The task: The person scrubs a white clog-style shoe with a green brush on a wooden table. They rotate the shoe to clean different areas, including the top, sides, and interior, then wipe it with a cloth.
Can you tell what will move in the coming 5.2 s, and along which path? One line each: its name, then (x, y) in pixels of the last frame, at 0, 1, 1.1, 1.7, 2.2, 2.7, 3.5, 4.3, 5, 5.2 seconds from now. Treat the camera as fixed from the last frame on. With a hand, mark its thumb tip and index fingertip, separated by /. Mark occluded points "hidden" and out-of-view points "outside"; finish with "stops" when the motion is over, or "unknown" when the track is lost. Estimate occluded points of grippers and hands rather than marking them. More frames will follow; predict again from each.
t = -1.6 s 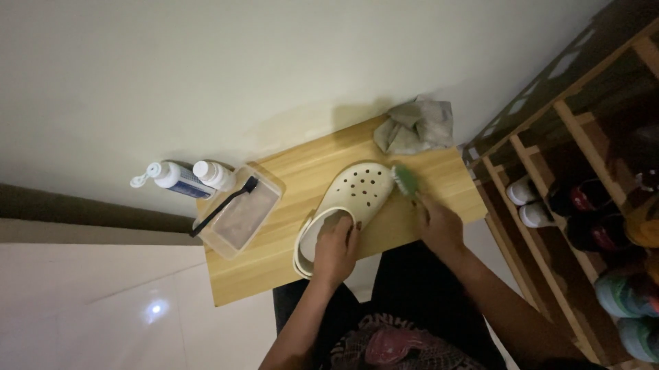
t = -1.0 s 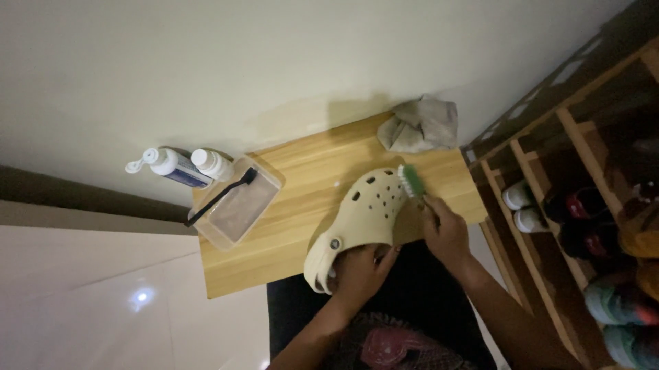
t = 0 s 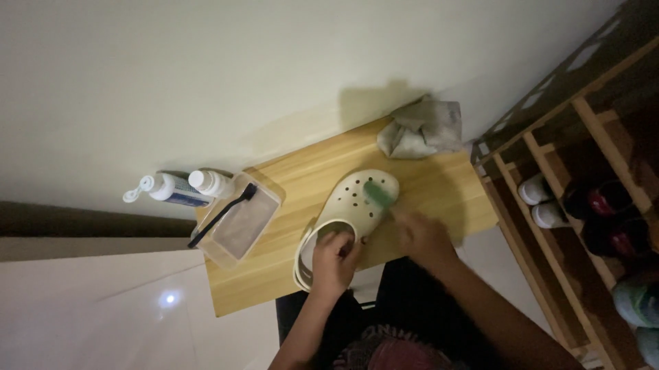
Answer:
white clog shoe: (345, 219) (343, 214) (336, 213) (334, 212) (333, 210) (331, 209) (325, 208) (328, 209) (327, 210) (335, 216)
green scrub brush: (385, 200) (389, 198) (369, 218) (361, 225) (364, 216) (370, 200) (373, 203) (384, 193) (385, 180) (379, 181)
left hand: (360, 241)/(355, 242) (322, 223)/(316, 230) (312, 221)/(306, 228) (311, 214)/(307, 225) (311, 212)/(309, 225) (310, 211)/(309, 221) (304, 208)/(303, 219) stops
right hand: (401, 226)/(398, 218) (408, 228)/(410, 230) (388, 234)/(392, 240) (383, 246)/(391, 246) (385, 229)/(388, 238) (383, 216)/(391, 224) (397, 228)/(400, 228) (401, 220)/(393, 213) (398, 200)/(392, 189) (397, 206)/(390, 195)

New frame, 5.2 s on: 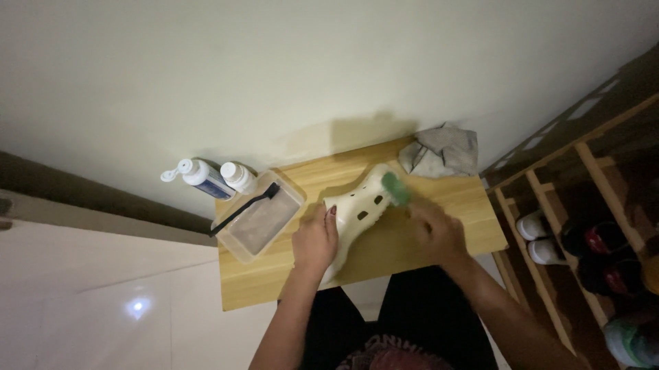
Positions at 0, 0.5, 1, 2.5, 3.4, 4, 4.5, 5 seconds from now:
white clog shoe: (360, 221) (357, 218) (355, 215) (369, 230) stops
green scrub brush: (403, 194) (413, 184) (413, 178) (435, 201) (426, 230) (436, 215) (439, 214) (424, 211)
left hand: (334, 209)/(330, 221) (343, 211)/(338, 221) (339, 210)/(334, 221) (385, 250)/(379, 254) stops
right hand: (417, 219)/(412, 208) (427, 200)/(423, 192) (426, 192)/(424, 184) (450, 209)/(446, 204) (438, 254)/(433, 251) (444, 236)/(444, 231) (445, 229)/(447, 236) (434, 240)/(432, 220)

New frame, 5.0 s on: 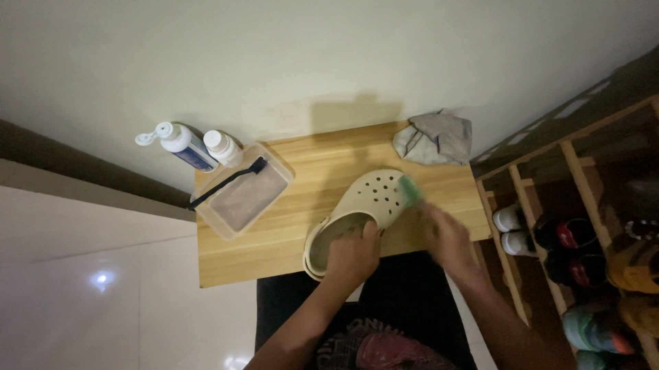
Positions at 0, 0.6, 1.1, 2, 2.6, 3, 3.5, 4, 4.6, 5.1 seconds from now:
green scrub brush: (415, 196) (423, 192) (421, 190) (401, 211) (403, 210) (417, 199) (415, 191) (394, 212) (410, 203) (416, 202)
left hand: (379, 235)/(370, 235) (381, 234)/(369, 240) (380, 234)/(371, 239) (381, 233)/(370, 240) (379, 237)/(367, 243) (351, 224)/(347, 209) (348, 203)/(340, 203) (346, 202)/(337, 206) (348, 203)/(341, 203) (347, 202)/(339, 212)
right hand: (423, 226)/(421, 206) (429, 215)/(430, 201) (426, 215)/(426, 206) (407, 240)/(406, 228) (410, 239)/(409, 227) (426, 226)/(423, 209) (422, 220)/(424, 212) (405, 245)/(405, 229) (419, 228)/(418, 219) (425, 222)/(421, 212)

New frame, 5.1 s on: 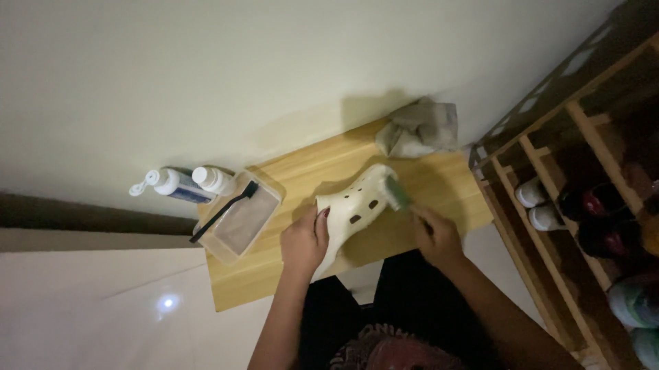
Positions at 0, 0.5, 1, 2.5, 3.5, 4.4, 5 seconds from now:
green scrub brush: (403, 199) (406, 182) (383, 202) (396, 202) (403, 187) (392, 187) (390, 194)
left hand: (326, 213)/(323, 223) (320, 215)/(319, 214) (320, 213)/(316, 216) (317, 210)/(314, 218) (323, 209)/(320, 214) (357, 240)/(355, 219) (352, 235)/(352, 225)
right hand: (414, 219)/(409, 209) (420, 199)/(412, 193) (400, 219)/(397, 215) (404, 230)/(405, 223) (415, 208)/(411, 201) (405, 199)/(399, 195) (407, 206)/(403, 196)

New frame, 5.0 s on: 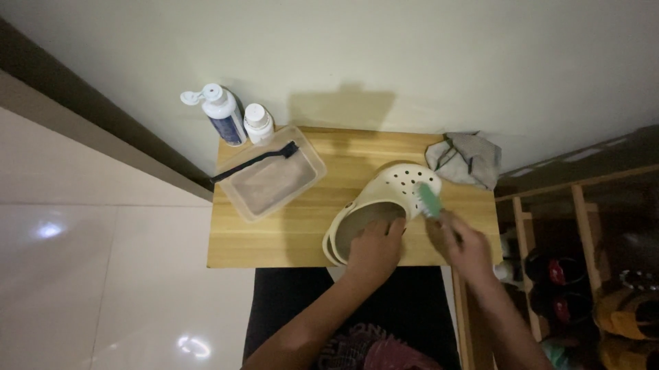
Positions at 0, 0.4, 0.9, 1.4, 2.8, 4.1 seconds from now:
green scrub brush: (433, 208) (451, 203) (449, 204) (446, 202) (438, 210) (446, 205)
left hand: (395, 235)/(397, 225) (397, 236)/(397, 224) (395, 236)/(396, 223) (403, 231)/(397, 223) (397, 236)/(397, 224) (401, 254)/(410, 243)

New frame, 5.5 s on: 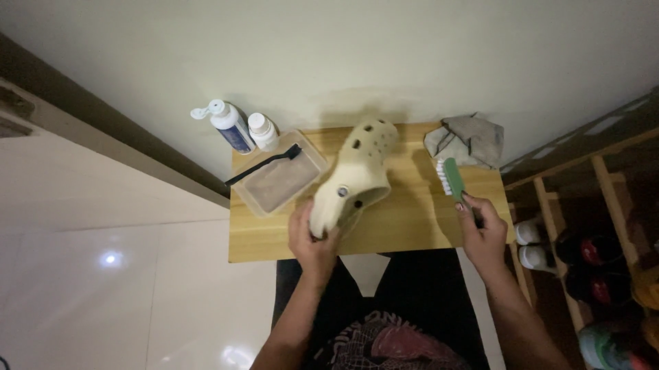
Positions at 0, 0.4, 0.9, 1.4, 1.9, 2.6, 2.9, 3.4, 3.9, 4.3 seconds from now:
white clog shoe: (354, 178) (373, 190) (374, 189) (374, 198) (369, 193) stops
green scrub brush: (455, 188) (457, 171) (381, 205) (396, 183) (408, 176) (410, 176) (413, 172) (407, 186) (395, 193) (393, 200)
left hand: (333, 222)/(310, 200) (351, 235)/(340, 209) (348, 232)/(348, 212) (356, 230)/(363, 216) (341, 232)/(346, 206) stops
right hand: (465, 207)/(463, 197) (468, 192)/(465, 180) (397, 222)/(389, 217) (404, 204)/(406, 197) (416, 197)/(413, 190) (419, 195)/(414, 185) (429, 193)/(421, 185) (419, 210)/(412, 197) (407, 222)/(405, 209) (408, 226)/(412, 224)

